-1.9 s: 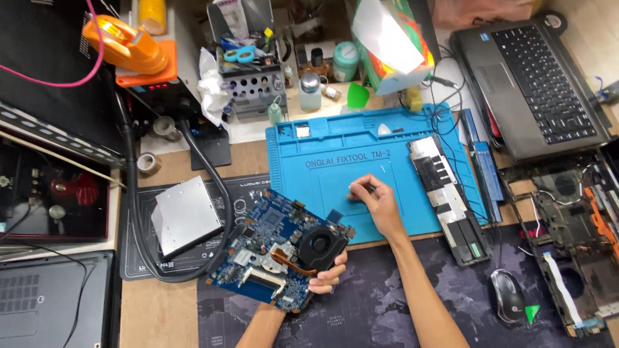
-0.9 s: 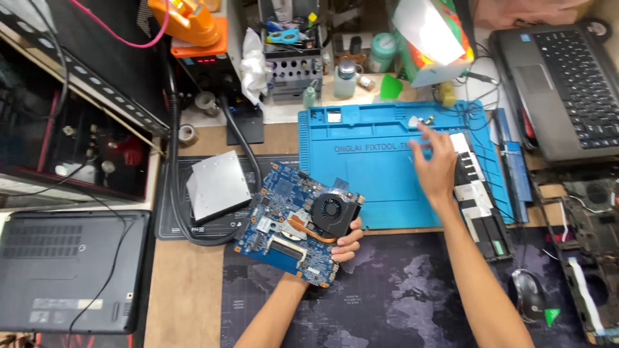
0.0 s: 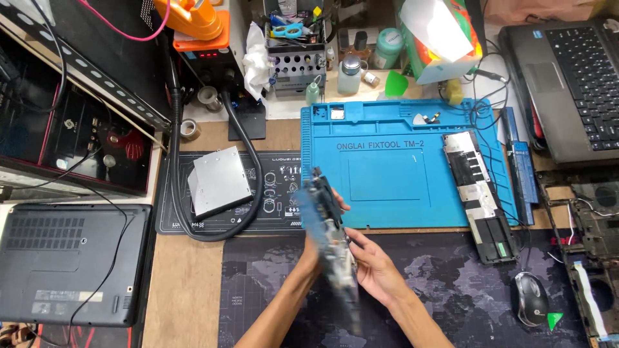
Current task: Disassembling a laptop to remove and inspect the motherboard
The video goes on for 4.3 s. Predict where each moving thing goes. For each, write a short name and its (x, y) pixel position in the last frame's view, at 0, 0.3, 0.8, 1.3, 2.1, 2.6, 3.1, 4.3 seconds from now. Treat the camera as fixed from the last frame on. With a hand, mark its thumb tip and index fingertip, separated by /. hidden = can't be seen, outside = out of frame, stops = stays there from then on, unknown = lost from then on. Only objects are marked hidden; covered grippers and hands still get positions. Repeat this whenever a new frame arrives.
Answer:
blue laptop motherboard with fan: (331, 246) (366, 231) (344, 211) (357, 214) (358, 211) (364, 176) (362, 174) (361, 161)
left hand: (327, 204)/(336, 196) (304, 206)/(335, 188) (309, 214)/(311, 218) (322, 249)/(337, 236) (322, 260)/(362, 226) (355, 175)/(362, 171) (356, 176)/(361, 172) (352, 164)/(355, 163)
right hand: (350, 247)/(342, 228) (381, 235)/(380, 219) (395, 219)/(399, 206) (386, 188)/(384, 180) (376, 192)/(379, 183) (395, 189)/(403, 175) (369, 175)/(378, 175) (367, 165)/(372, 168)

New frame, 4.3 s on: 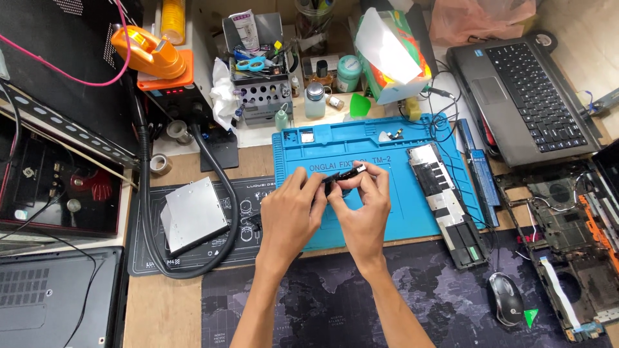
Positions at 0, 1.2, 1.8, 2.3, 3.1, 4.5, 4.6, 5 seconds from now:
blue laptop motherboard with fan: (329, 182) (329, 182) (328, 182) (328, 188) (311, 205) (318, 224) stops
left hand: (320, 186)/(324, 184) (320, 185)/(323, 187) (319, 183)/(322, 184) (322, 185)/(323, 185) (255, 222)/(258, 206) (274, 197)/(278, 186) (273, 190)/(278, 181) (269, 194)/(277, 188)
right hand: (335, 186)/(340, 188) (336, 186)/(340, 187) (336, 189)/(341, 190) (348, 187)/(372, 166) (357, 195)/(358, 181) (341, 212)/(360, 189) (333, 211)/(352, 185) (261, 175)/(256, 144)

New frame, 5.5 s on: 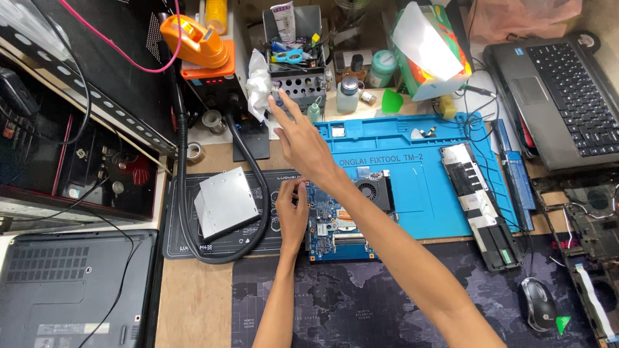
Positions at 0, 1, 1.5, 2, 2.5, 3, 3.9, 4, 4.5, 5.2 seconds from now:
blue laptop motherboard with fan: (346, 218) (353, 218) (355, 218) (354, 208) (354, 203) stops
thin black-handled screwdriver: hidden (398, 195) (410, 238) (405, 227) (410, 211) (398, 187) (379, 187) stops
left hand: (300, 185)/(308, 177) (311, 189)/(315, 181) (314, 216)/(318, 204) (317, 208)/(317, 194) (318, 201)/(323, 188) (356, 210)/(359, 199) (359, 206)/(358, 206) stops
right hand: (280, 131)/(268, 101) (399, 200)/(387, 183) (403, 218)/(396, 230) (402, 207)/(395, 219) (411, 190)/(401, 200) (406, 185)/(421, 173) (377, 188)/(391, 182) (370, 194)/(375, 184) (382, 189)/(384, 186) (377, 191)/(390, 189)

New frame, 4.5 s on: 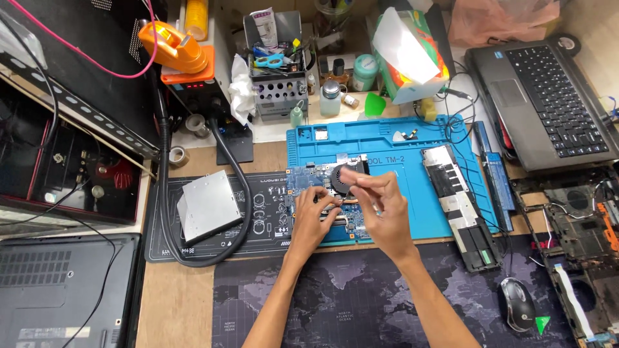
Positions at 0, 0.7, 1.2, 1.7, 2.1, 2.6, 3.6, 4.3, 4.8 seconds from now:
thin black-handled screwdriver: (350, 191) (351, 193) (349, 194) (346, 195) (346, 192) (348, 195) (349, 193) (365, 189) (329, 197)
left hand: (340, 208)/(338, 208) (340, 209)/(337, 208) (339, 209)/(338, 207) (339, 210)/(338, 208) (339, 209)/(337, 208) (340, 209)/(338, 207) (340, 209)/(338, 208) (331, 211)/(329, 206) (319, 215)/(311, 205)
right hand: (353, 190)/(354, 188) (350, 192)/(362, 190) (346, 192)/(357, 190) (343, 196)/(352, 194) (335, 196)/(348, 190) (348, 197)/(358, 194) (358, 191)/(359, 184) (374, 190)/(391, 178) (337, 197)/(347, 182)

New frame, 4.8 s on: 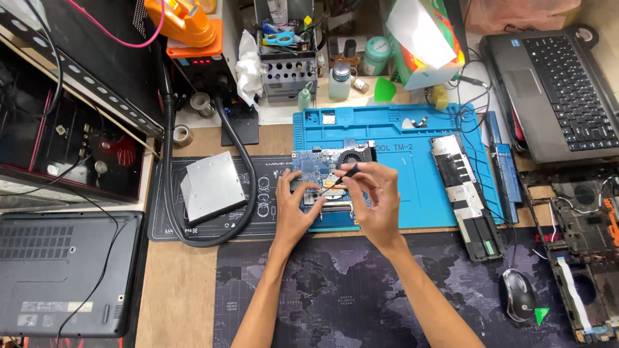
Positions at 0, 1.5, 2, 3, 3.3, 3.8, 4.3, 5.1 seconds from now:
thin black-handled screwdriver: (339, 180) (336, 173) (333, 173) (323, 173) (323, 175) (326, 180) (321, 174) (318, 176)
right hand: (347, 181)/(359, 165) (329, 175)/(349, 170) (324, 177)/(339, 172) (318, 182)/(324, 176) (323, 179)/(327, 173) (322, 184)/(333, 180) (311, 182)/(322, 172) (316, 183)/(312, 177)

